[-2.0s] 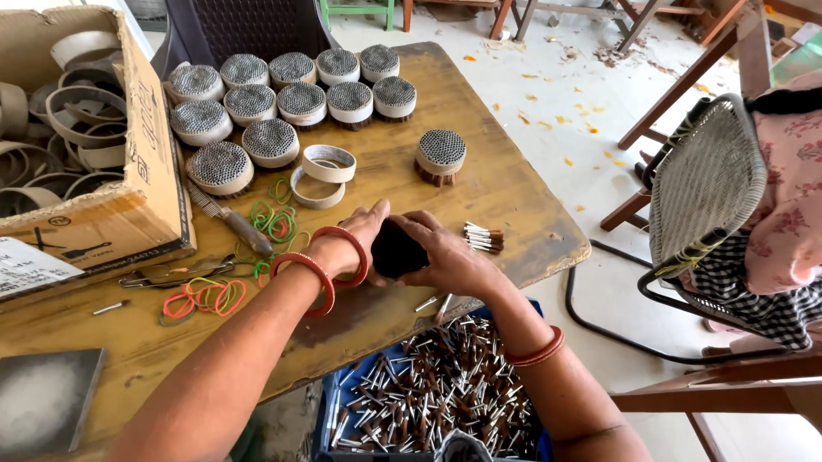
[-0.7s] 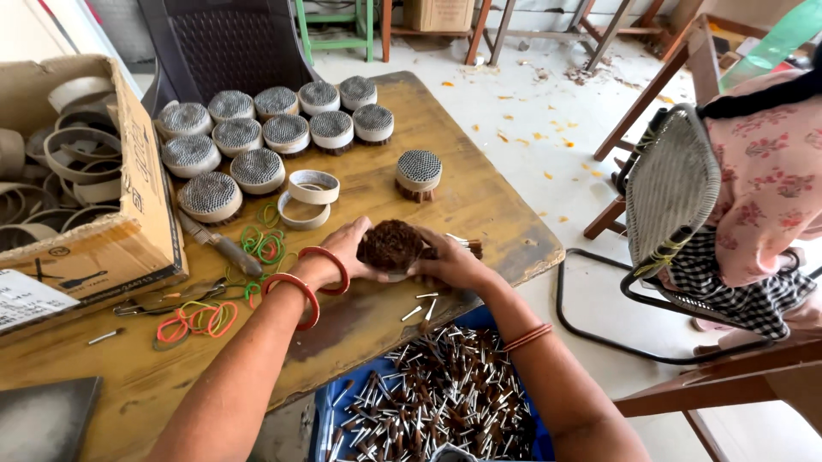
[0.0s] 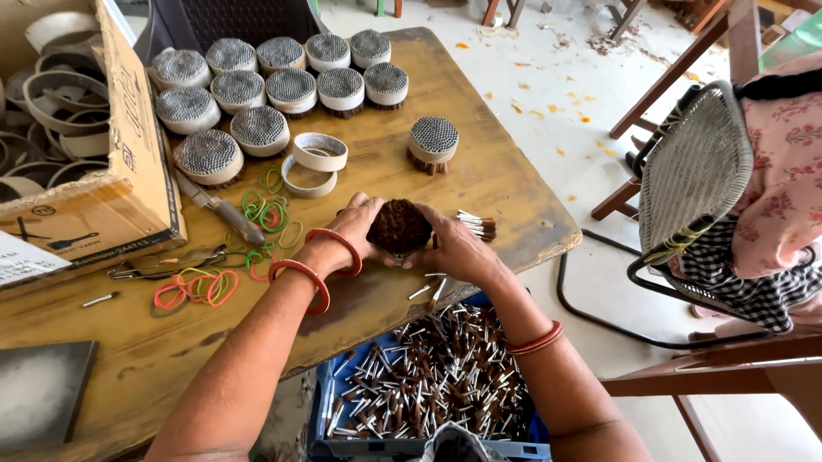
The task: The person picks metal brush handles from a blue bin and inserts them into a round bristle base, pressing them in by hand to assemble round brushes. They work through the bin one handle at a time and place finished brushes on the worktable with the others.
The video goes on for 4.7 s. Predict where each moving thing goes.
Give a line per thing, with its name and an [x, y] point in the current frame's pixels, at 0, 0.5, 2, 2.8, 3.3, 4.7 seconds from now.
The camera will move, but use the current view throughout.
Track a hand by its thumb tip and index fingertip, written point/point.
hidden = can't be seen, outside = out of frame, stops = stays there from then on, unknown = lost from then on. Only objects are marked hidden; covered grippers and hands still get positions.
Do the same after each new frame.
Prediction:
round bundle of brown brush tips in a ring: [399, 230] [420, 223] [429, 216] [415, 220] [413, 221] [416, 228]
left hand: [387, 265]/[381, 211] [415, 227]/[405, 201] [418, 240]/[410, 179] [393, 218]/[389, 157] [397, 197]/[379, 160] [430, 254]/[388, 168]
right hand: [406, 267]/[410, 203] [430, 236]/[426, 208] [438, 243]/[452, 197] [430, 252]/[417, 223] [435, 255]/[417, 227] [396, 278]/[404, 202]

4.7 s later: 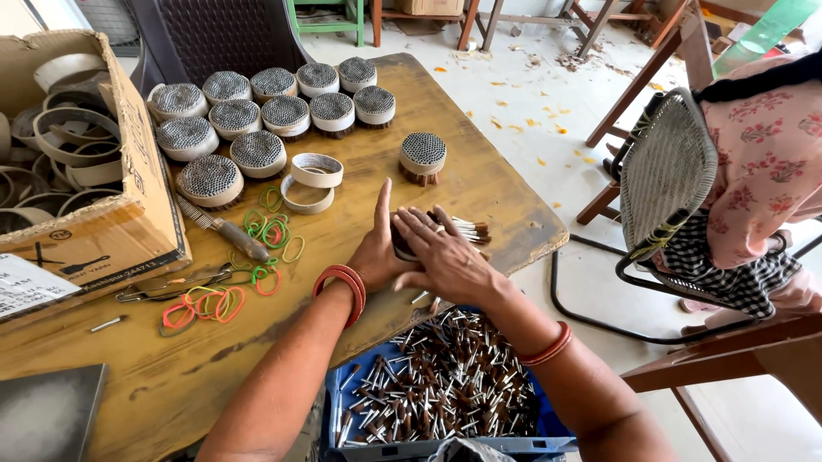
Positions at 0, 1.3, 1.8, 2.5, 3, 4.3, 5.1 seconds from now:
single metal brush tip: [434, 305] [433, 247] hidden hidden hidden hidden hidden
left hand: [424, 264]/[379, 181] [429, 271]/[411, 192] [434, 263]/[386, 178] [415, 223]/[372, 179] [393, 208]/[378, 179] [427, 270]/[393, 177] [413, 244]/[378, 182]
right hand: [393, 288]/[398, 213] [439, 241]/[439, 234] [424, 227]/[442, 179] [443, 274]/[440, 266] [440, 290]/[423, 280] [421, 240]/[417, 235] [473, 247]/[474, 243]

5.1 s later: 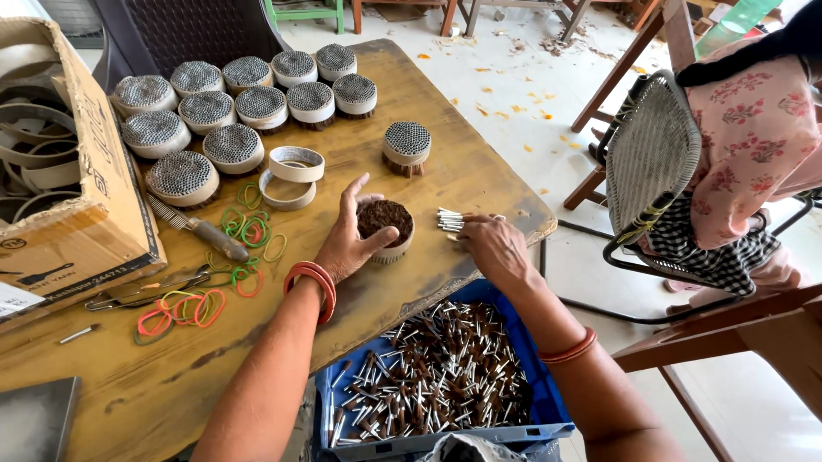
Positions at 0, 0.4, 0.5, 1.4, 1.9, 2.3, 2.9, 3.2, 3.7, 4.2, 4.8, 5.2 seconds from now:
round bundle of brown brush tips in a ring: [385, 228] [389, 223] [390, 226] [386, 225] [382, 234] [380, 236] [376, 235] [389, 237] [391, 235] [393, 238] [393, 239] [404, 249]
single metal brush tip: [455, 239] [423, 246] [411, 244] hidden hidden hidden hidden hidden hidden hidden hidden hidden
left hand: [399, 238]/[360, 175] [407, 256]/[370, 175] [409, 260]/[375, 174] [408, 258]/[350, 168] [369, 262]/[366, 201] [371, 264]/[363, 212] [367, 264]/[348, 213] [398, 272]/[392, 204] [401, 269]/[397, 204] [405, 278]/[388, 187] [403, 269]/[363, 180] [414, 209]/[396, 151]
right hand: [461, 239]/[462, 235] [431, 243]/[428, 236] [420, 240]/[417, 231] [385, 257]/[389, 182] [395, 262]/[391, 183] [391, 264]/[380, 199] [400, 266]/[392, 207] [404, 272]/[392, 237] [420, 270]/[385, 236] [415, 260]/[395, 228] [399, 255]/[399, 186] [500, 213]/[465, 182]

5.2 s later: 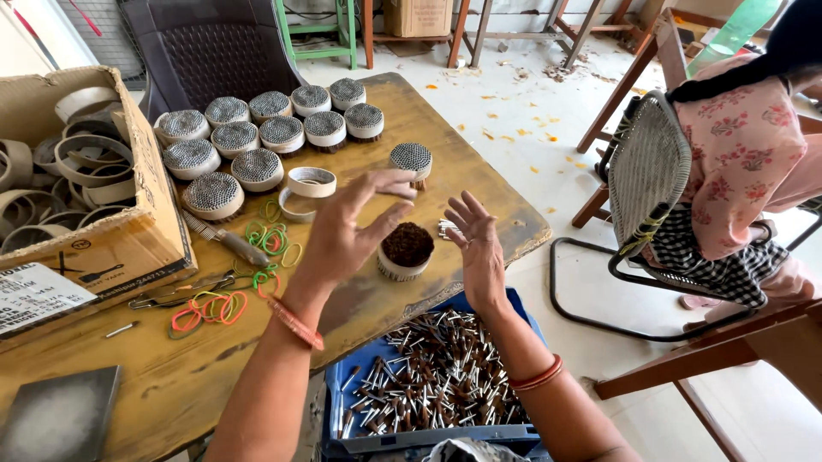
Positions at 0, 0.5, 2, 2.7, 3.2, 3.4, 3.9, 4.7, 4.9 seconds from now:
round bundle of brown brush tips in a ring: [406, 250] [406, 248] [399, 248] [393, 250] [399, 261] [396, 255] [383, 257] [387, 250] [384, 245]
left hand: [413, 214]/[398, 165] [419, 276]/[380, 195] [396, 269]/[383, 220] [381, 270]/[367, 232] [385, 293]/[377, 236] [383, 286]/[371, 233] [371, 290]/[373, 233] [378, 281]/[373, 227] [371, 264]/[373, 210]
right hand: [494, 219]/[464, 194] [443, 214]/[431, 183] [409, 277]/[398, 211] [406, 281]/[402, 219] [409, 290]/[391, 228] [412, 284]/[400, 229] [389, 287]/[379, 224] [393, 279]/[382, 223] [390, 276]/[376, 209]

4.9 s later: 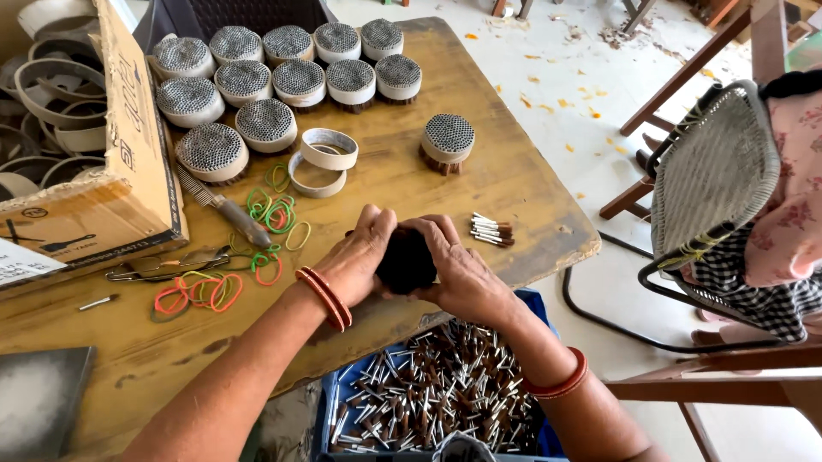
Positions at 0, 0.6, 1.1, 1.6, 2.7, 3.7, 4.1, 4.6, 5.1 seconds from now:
round bundle of brown brush tips in a ring: [406, 261] [404, 259] [412, 265] [421, 253] [481, 167] [507, 200] stops
empty beige ring: [329, 149] [329, 149] [329, 149] [329, 149] [328, 164] [423, 288] stops
handful of metal brush tips: hidden hidden hidden hidden hidden hidden [445, 382] [444, 410] [453, 375]
left hand: [388, 279]/[397, 219] [392, 288]/[390, 231] [394, 297]/[395, 237] [418, 282]/[413, 231] [353, 200]/[333, 154] [480, 402]/[464, 366] [449, 417]/[455, 369] [429, 452]/[433, 396] [452, 392]/[441, 369]
right hand: [410, 301]/[403, 224] [416, 294]/[409, 233] [418, 304]/[410, 234] [421, 287]/[440, 233] [490, 161]/[515, 147] outside [449, 394]/[451, 378] outside/[441, 412] [462, 407]/[468, 381]

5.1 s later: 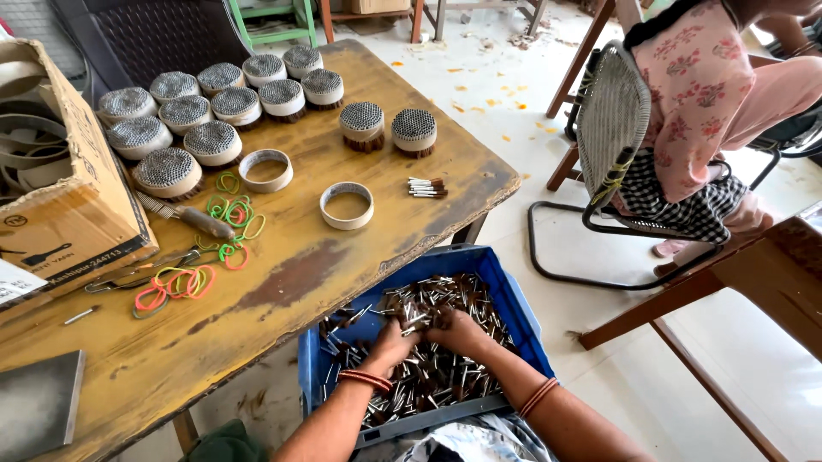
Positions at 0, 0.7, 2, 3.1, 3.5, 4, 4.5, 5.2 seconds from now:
handful of metal brush tips: [417, 318] [405, 303] [412, 318] hidden hidden [422, 312] [421, 307] [441, 315]
left hand: [420, 335]/[409, 320] [420, 311]/[411, 291] [423, 301]/[429, 305] [442, 358]/[443, 339] [445, 355]/[444, 337] [441, 333]/[441, 305] [424, 281]/[432, 283] [439, 298]/[445, 302]
right hand: [427, 339]/[431, 319] [423, 318]/[433, 287] [422, 326]/[420, 319] [481, 165]/[492, 181] [481, 150]/[486, 165] [422, 312]/[421, 297] [442, 294]/[437, 282] [458, 299]/[453, 289]

